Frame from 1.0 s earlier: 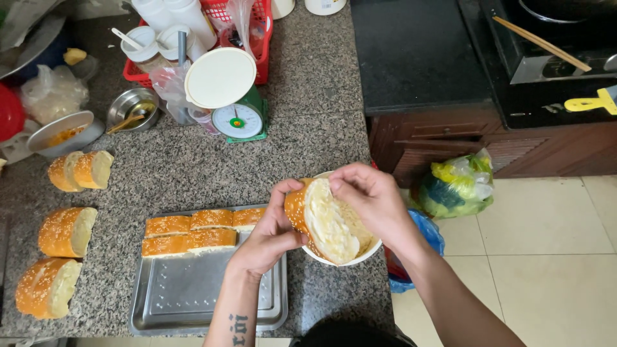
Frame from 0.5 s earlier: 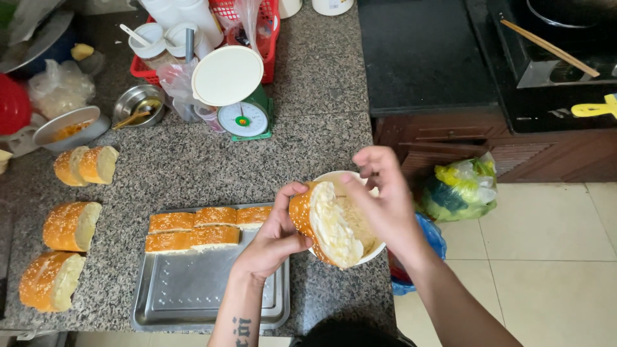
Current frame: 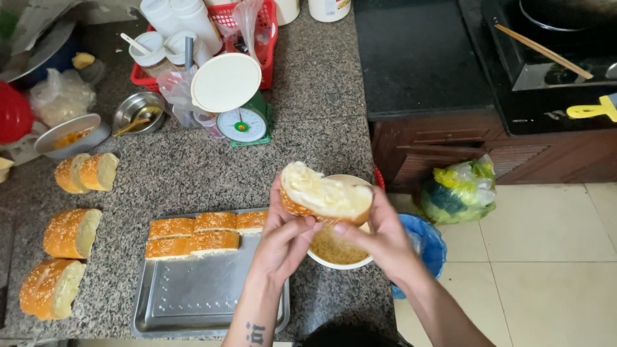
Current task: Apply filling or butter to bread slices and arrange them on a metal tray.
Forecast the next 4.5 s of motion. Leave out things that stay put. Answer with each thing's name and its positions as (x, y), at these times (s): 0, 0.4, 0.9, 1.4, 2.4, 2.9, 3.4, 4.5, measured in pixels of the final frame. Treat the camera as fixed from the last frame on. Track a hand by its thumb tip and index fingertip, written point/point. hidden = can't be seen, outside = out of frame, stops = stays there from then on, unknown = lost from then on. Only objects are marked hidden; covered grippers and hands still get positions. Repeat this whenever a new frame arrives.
left hand: (312, 230)/(289, 168) (366, 250)/(347, 158) (352, 229)/(358, 171) (359, 236)/(363, 194) (316, 219)/(311, 161) (316, 236)/(319, 172) (317, 246)/(317, 183) (229, 257)/(235, 197)
right hand: (337, 233)/(346, 187) (389, 200)/(372, 173) (423, 164)/(415, 156) (447, 176)/(441, 172) (373, 198)/(366, 183) (355, 202)/(349, 192) (335, 209)/(335, 203) (257, 244)/(282, 188)

